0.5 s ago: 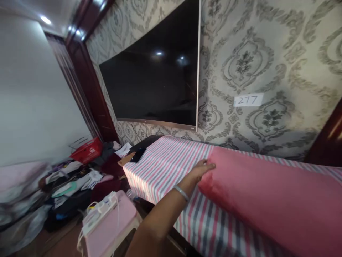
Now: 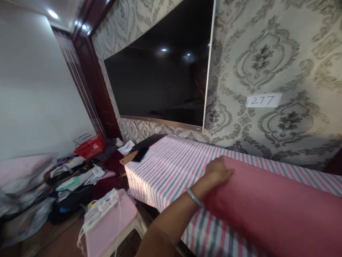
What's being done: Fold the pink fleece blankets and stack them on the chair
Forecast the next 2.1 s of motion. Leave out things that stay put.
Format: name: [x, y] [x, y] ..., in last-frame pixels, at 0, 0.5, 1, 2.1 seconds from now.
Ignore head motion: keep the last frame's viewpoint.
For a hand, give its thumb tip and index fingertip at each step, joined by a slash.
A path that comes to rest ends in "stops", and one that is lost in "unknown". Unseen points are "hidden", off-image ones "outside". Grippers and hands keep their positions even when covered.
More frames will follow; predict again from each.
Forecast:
folded pink fleece blanket: [278, 211] [285, 217] [271, 201] [276, 197]
left hand: [237, 171]/[225, 157] [253, 185]/[248, 168] [256, 180]/[253, 168] [240, 206]/[255, 200]

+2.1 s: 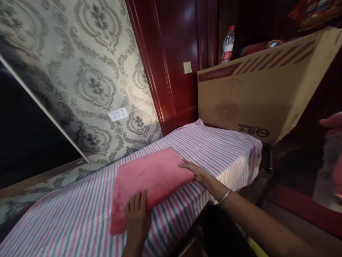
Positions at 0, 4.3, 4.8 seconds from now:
folded pink fleece blanket: [150, 180] outside outside
left hand: [142, 206]/[145, 192] outside outside

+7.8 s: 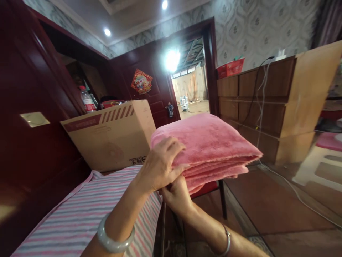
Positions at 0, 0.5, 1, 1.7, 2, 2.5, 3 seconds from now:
folded pink fleece blanket: [206, 143] [204, 142] [204, 143] [199, 147] [196, 147] [198, 143] [195, 147]
left hand: [187, 162]/[185, 153] [190, 151]/[188, 155] [185, 142]/[185, 147] [167, 123]/[169, 125] [171, 123]/[172, 123] [178, 173]/[181, 147] [164, 180]/[166, 158]
right hand: [158, 181]/[155, 185] [202, 170]/[197, 162] [198, 158]/[198, 166] [199, 161]/[200, 171] [200, 160]/[198, 170] [246, 148]/[240, 136] [240, 147]/[236, 137]

